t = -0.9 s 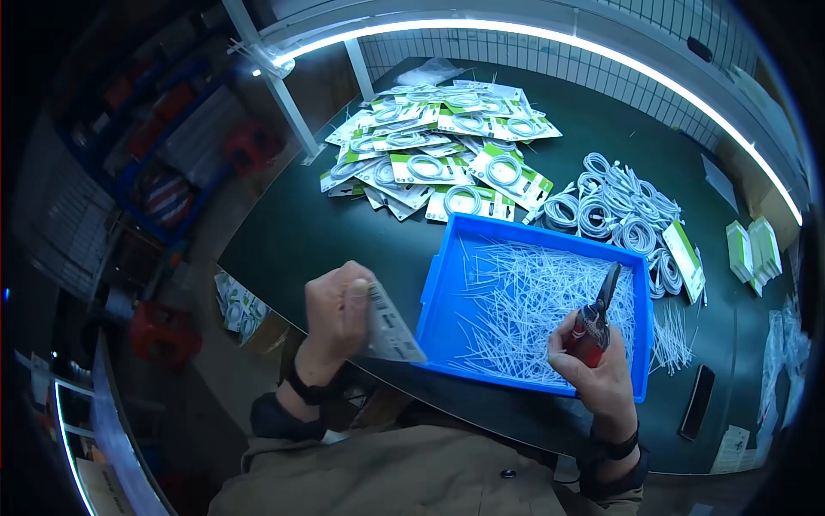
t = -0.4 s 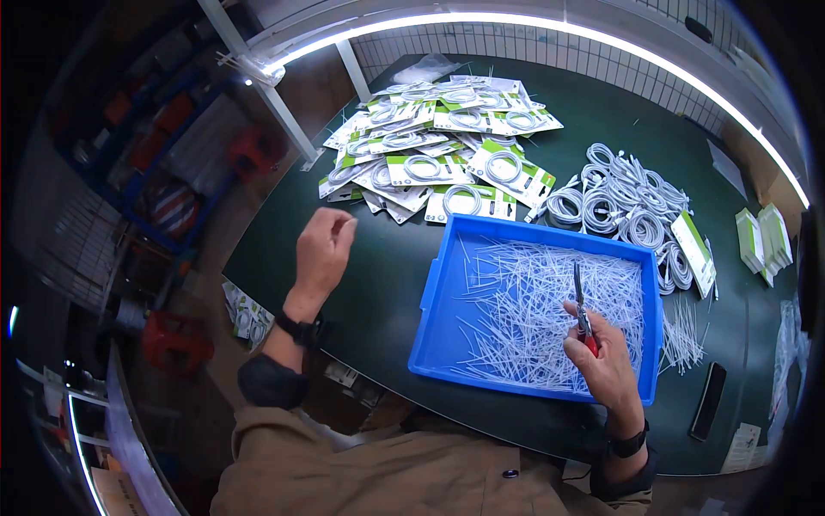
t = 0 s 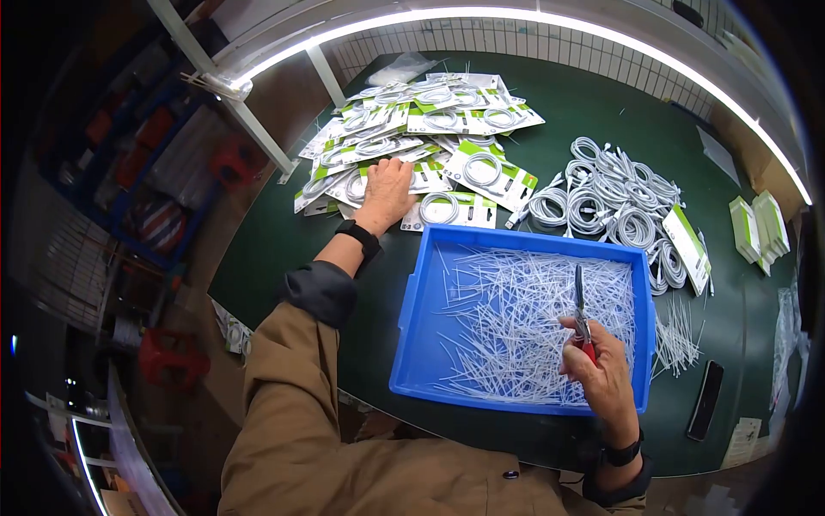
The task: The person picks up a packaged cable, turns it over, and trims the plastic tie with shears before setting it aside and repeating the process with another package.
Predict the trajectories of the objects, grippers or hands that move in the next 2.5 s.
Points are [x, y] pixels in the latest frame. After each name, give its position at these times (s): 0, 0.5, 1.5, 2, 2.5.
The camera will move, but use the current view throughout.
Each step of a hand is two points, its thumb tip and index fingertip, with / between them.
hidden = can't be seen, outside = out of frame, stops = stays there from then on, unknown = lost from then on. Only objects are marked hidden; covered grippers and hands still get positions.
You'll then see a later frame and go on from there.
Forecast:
red-handled shears: [581, 325] [553, 332] [513, 359] [529, 367] [521, 396]
white cable on green-and-white card: [410, 178] [383, 148] [460, 340] [486, 344] [516, 360]
left hand: [415, 196]/[413, 170] [379, 153]/[372, 150] [417, 307]/[449, 288] [453, 320]/[475, 298] [490, 331]/[510, 316]
right hand: [559, 356]/[563, 324] [547, 365]/[559, 313] [508, 402]/[531, 345] [524, 401]/[551, 351] [521, 430]/[544, 378]

